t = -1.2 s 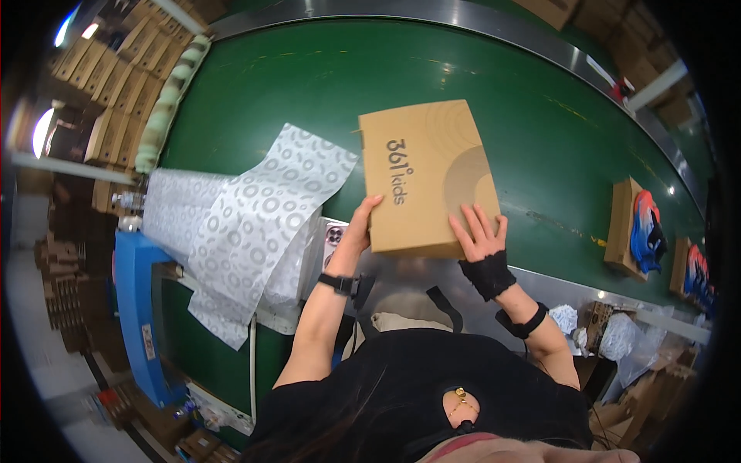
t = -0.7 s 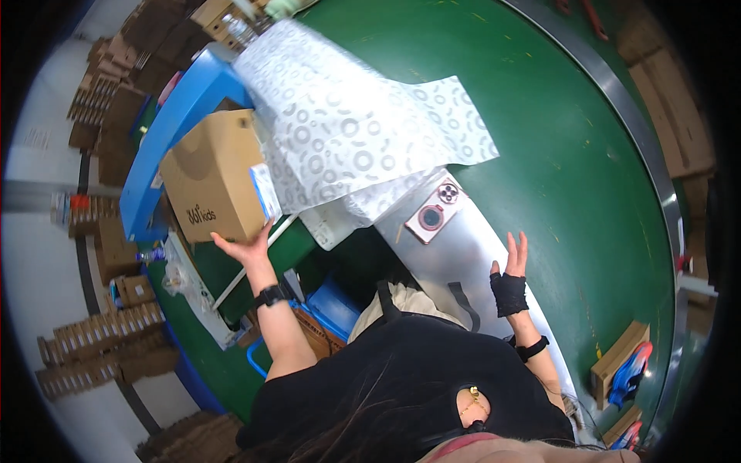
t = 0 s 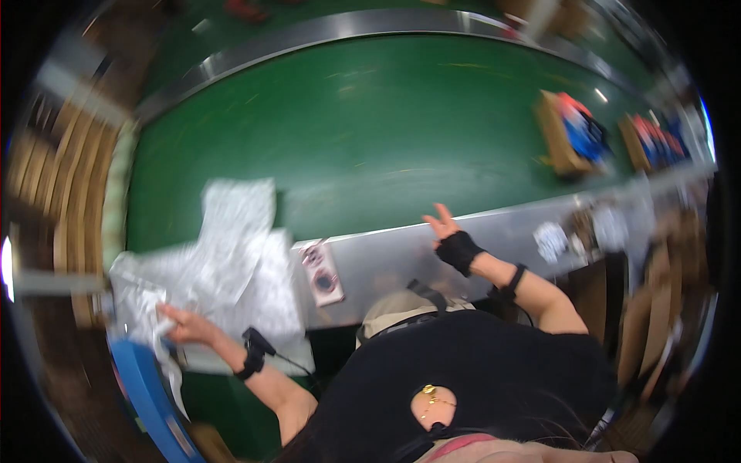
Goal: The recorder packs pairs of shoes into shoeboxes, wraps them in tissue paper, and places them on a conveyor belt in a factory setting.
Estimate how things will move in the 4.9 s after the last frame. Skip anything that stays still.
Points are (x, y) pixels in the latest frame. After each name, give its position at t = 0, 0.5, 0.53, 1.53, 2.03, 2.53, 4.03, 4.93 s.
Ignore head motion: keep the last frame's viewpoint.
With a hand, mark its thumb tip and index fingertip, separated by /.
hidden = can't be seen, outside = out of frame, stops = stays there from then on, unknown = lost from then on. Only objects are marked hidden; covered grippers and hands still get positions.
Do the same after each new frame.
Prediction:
brown 361° kids shoebox: (560, 139) (570, 140) (566, 139) (512, 158) (512, 158) (502, 152) (499, 157) (459, 157)
white patterned tissue paper sheet: (214, 260) (259, 168) (265, 170) (307, 142) (308, 147) (346, 144) (413, 151) (472, 156)
blue and coral sneaker: (578, 130) (579, 123) (574, 123) (503, 137) (452, 237) (456, 278) stops
blue and coral sneaker: (592, 127) (598, 134) (593, 134) (535, 141) (482, 203) (445, 246) stops
left hand: (166, 308)/(164, 306) (356, 207)/(344, 206) (360, 208)/(348, 209) (362, 206)/(359, 199) (370, 201)/(367, 191) (406, 197)/(405, 183) (482, 192)/(480, 181) (370, 203)/(365, 212)
right hand: (438, 239)/(429, 216) (562, 166)/(564, 174) (562, 165)/(562, 173) (496, 176)/(500, 159) (484, 266)/(483, 248) (470, 204)/(472, 183) (507, 176)/(521, 142) (510, 237)/(510, 229)

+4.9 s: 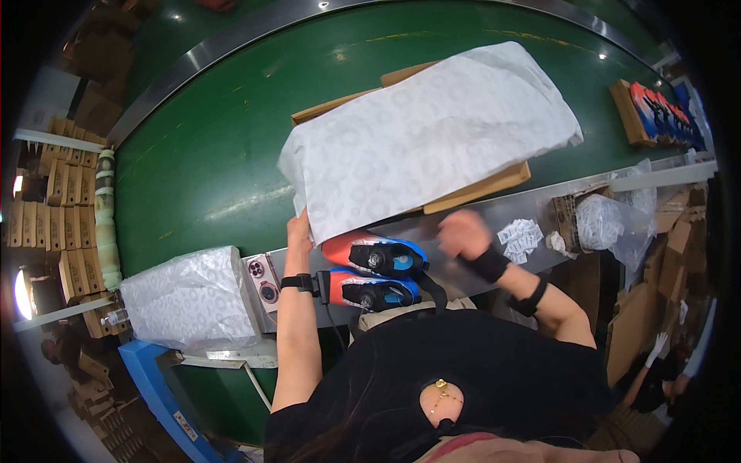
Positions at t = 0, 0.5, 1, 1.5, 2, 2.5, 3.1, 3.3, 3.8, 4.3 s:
brown 361° kids shoebox: (405, 148) (405, 148) (405, 148) (405, 148) (405, 148) (405, 148) (365, 148) (344, 156) (323, 167) (316, 164)
white patterned tissue paper sheet: (423, 139) (398, 145) (364, 146) (387, 138) (365, 147) (365, 147) (365, 147) (365, 147) hidden hidden
blue and coral sneaker: (370, 291) (359, 290) (360, 148) hidden hidden hidden hidden hidden hidden hidden
blue and coral sneaker: (374, 253) (374, 253) (374, 253) (374, 253) (373, 254) (301, 207) (340, 162) (342, 157) hidden hidden
left hand: (308, 205)/(311, 212) (282, 210)/(281, 211) (262, 193)/(263, 192) (366, 212)/(358, 208) (372, 269)/(366, 241) (300, 237)/(293, 219) (337, 167)/(346, 174) (297, 182)/(311, 183) (293, 208)/(301, 216) (262, 198)/(287, 189)
right hand: (453, 242)/(452, 234) (392, 303)/(399, 299) (377, 166)/(386, 171) (429, 195)/(431, 173) (415, 241)/(415, 241) (369, 312)/(348, 296) (407, 203)/(411, 197) (397, 206)/(400, 182) (383, 202)/(352, 191) (362, 168)/(333, 154)

